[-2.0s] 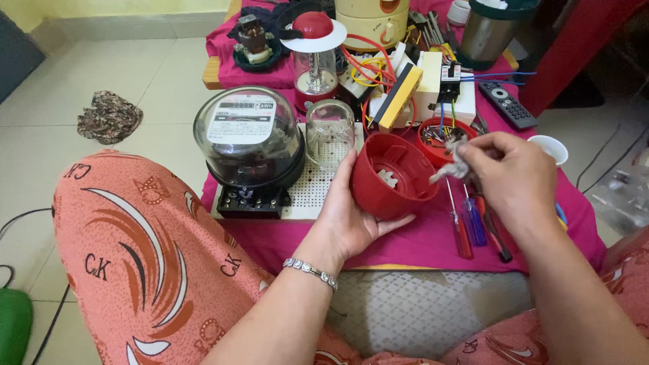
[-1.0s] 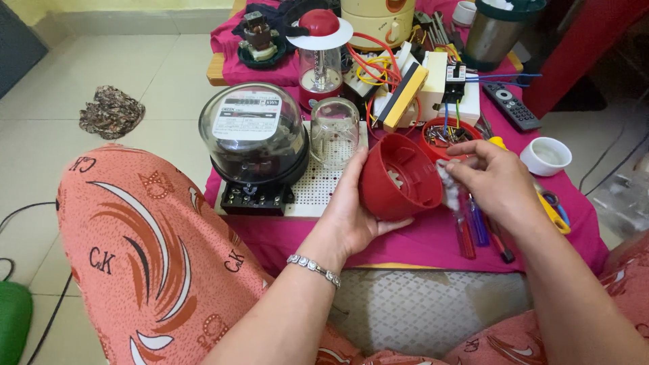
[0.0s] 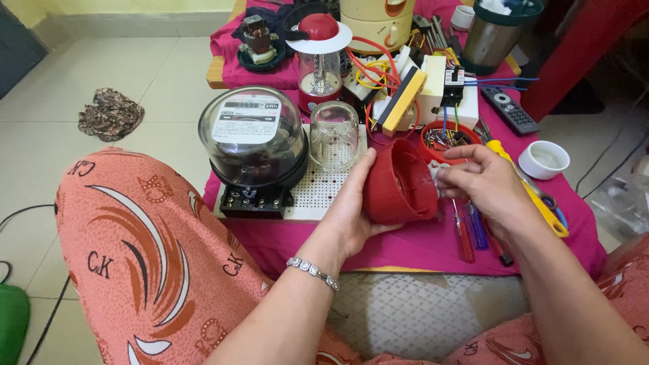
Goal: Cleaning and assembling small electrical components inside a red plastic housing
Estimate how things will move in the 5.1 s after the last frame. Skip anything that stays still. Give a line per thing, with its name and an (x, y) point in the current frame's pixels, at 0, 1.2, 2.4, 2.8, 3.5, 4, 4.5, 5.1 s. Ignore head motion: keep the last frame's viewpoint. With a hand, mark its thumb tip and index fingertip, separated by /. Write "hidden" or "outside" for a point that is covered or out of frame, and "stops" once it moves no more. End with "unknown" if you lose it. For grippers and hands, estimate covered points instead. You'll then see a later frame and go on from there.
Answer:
red plastic housing: (400, 184) (389, 158) stops
small white cleaning rag: (438, 177) (422, 199) stops
left hand: (367, 152)/(392, 160) (392, 181)/(356, 141) stops
right hand: (446, 171)/(444, 156) (475, 199)/(479, 199) (514, 185)/(529, 184) (508, 173)/(497, 167) (481, 173)/(494, 177) (478, 173)/(491, 179) (482, 172)/(489, 170) (477, 173)/(487, 170)

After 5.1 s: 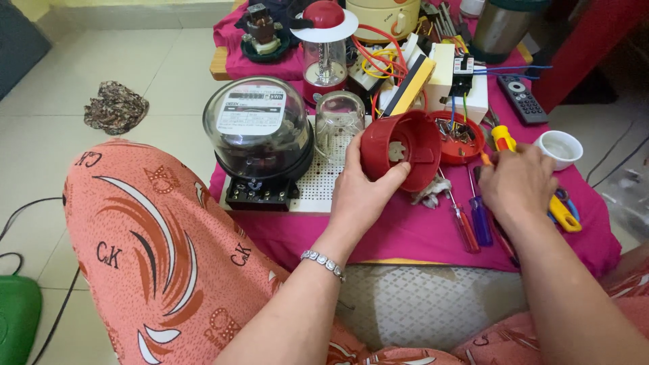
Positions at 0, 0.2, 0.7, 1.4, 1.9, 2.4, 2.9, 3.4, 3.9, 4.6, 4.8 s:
orange tester screwdriver: (486, 159) (486, 159) (486, 159) (486, 159) (486, 159) (486, 159) (482, 161) (487, 161) (484, 171) stops
red and black pliers: (501, 232) (501, 232) (501, 232) (501, 232) (501, 232) (501, 232) (501, 232) (501, 232) (501, 232) (485, 221) (486, 215)
right hand: (487, 165)/(498, 162) (509, 162)/(507, 168) (503, 175)/(499, 173) (490, 170)/(501, 171) (506, 199)/(504, 193) (494, 174)/(503, 173) (480, 174)/(500, 187) (485, 165)/(483, 183) (466, 183)/(464, 199) (463, 208)/(486, 204) (474, 205)/(490, 200)

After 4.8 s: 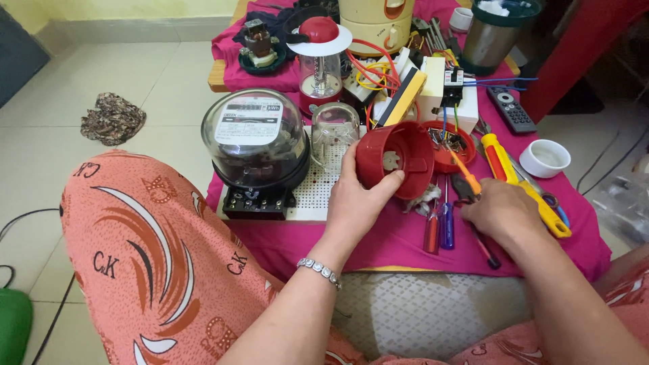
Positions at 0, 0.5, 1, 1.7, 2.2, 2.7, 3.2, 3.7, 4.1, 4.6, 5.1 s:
red plastic housing: (396, 160) (396, 160) (396, 160) (398, 160) (401, 161) (397, 161) (396, 166) (396, 167) (394, 179) (405, 192) (406, 195)
small white cleaning rag: (423, 200) (423, 200) (423, 200) (423, 200) (423, 200) (423, 200) (423, 200) (423, 200) (423, 200) (438, 210) (453, 177)
orange tester screwdriver: (469, 179) (486, 177) (488, 172) (472, 180) (483, 174) (455, 186) (459, 187) (465, 184) (466, 180) (457, 187) (488, 145)
red-handled screwdriver: (432, 230) (432, 230) (432, 230) (466, 233) (471, 242) stops
blue-handled screwdriver: (446, 225) (446, 225) (446, 225) (484, 242) stops
red and black pliers: (476, 221) (490, 217) (503, 259) stops
left hand: (397, 178)/(362, 142) (397, 177)/(362, 142) (397, 178)/(363, 142) (395, 179)/(362, 144) (380, 172)/(375, 160) (380, 167)/(370, 172) (377, 158)/(376, 166) (380, 156)/(361, 163) (395, 167)/(360, 169) (388, 165)/(368, 179) (391, 169)/(380, 157)
right hand: (467, 213)/(483, 207) (479, 208)/(499, 207) (468, 185)/(489, 201) (454, 214)/(485, 202) (481, 188)/(471, 201) (439, 197)/(443, 195) (447, 198)/(450, 194) (455, 194)/(455, 190) (453, 193)/(457, 190) (445, 205)/(450, 200) (477, 160)/(476, 150)

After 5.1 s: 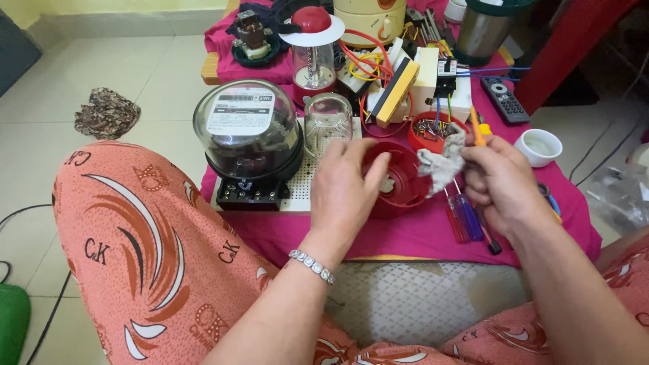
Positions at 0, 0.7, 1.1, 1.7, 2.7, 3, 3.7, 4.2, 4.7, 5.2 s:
small white cleaning rag: (442, 164) (442, 164) (413, 183) (426, 183) (404, 187) stops
orange tester screwdriver: (478, 134) (500, 136) (432, 151) (436, 151) (422, 158) (413, 174) (414, 172) stops
left hand: (382, 158)/(371, 146) (410, 171)/(404, 167) (404, 167)/(397, 161) (399, 169)/(396, 151) (386, 164)/(390, 141) (379, 161)/(379, 129) (388, 156)/(391, 148) (396, 154)/(393, 146) (392, 154)/(382, 137) (393, 155)/(390, 152)
right hand: (468, 150)/(467, 140) (479, 144)/(482, 134) (431, 164)/(430, 168) (433, 169)/(433, 167) (435, 157)/(420, 170) (421, 185)/(407, 176) (423, 178)/(412, 170) (416, 179)/(412, 160) (420, 179)/(416, 159) (416, 181)/(411, 146)

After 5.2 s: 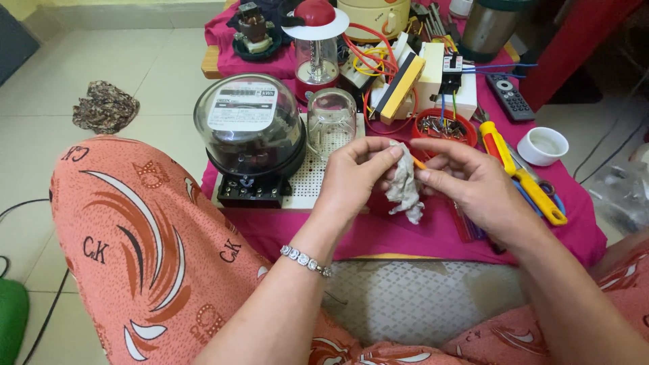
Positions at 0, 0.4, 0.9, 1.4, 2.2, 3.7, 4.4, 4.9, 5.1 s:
red plastic housing: (389, 182) (389, 182) (389, 182) (389, 182) (389, 182) (402, 177) (393, 174) (398, 173) (398, 174)
small white cleaning rag: (404, 182) (402, 184) (404, 185) (405, 181) (418, 190) (472, 188) (458, 207) (447, 216) (444, 216)
left hand: (396, 150)/(392, 147) (398, 152)/(397, 152) (394, 154)/(394, 155) (397, 149)/(397, 133) (403, 155)/(403, 150) (400, 181)/(368, 183) (399, 167)/(369, 139) (407, 171)/(381, 133) (409, 171)/(384, 135)
right hand: (419, 177)/(414, 141) (420, 177)/(407, 141) (409, 176)/(406, 146) (419, 168)/(408, 149) (413, 169)/(408, 146) (480, 176)/(475, 168) (459, 190)/(454, 184) (447, 202)/(442, 204) (446, 204)/(442, 206)

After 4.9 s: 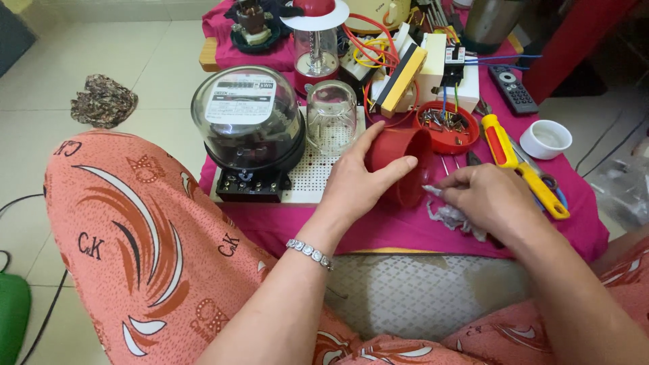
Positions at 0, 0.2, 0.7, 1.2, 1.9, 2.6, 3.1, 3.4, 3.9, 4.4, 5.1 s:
small white cleaning rag: (449, 211) (446, 210) (440, 204) (437, 205) (446, 207) (433, 203) (433, 201) (430, 200) (440, 199) (433, 201) (431, 200)
left hand: (409, 165)/(382, 126) (412, 165)/(386, 128) (409, 163)/(383, 128) (412, 168)/(388, 129) (409, 164)/(387, 130) (420, 171)/(396, 130) (427, 169)/(401, 129) (428, 168)/(400, 129) (421, 163)/(394, 126) stops
right hand: (449, 197)/(444, 198) (448, 198)/(444, 200) (446, 197)/(442, 187) (442, 199)/(440, 196) (449, 198)/(447, 193) (444, 195)/(437, 193) (440, 196)/(434, 196) (437, 201)/(434, 199) (445, 191)/(435, 186) (438, 198)/(427, 197) (435, 194)/(431, 192)

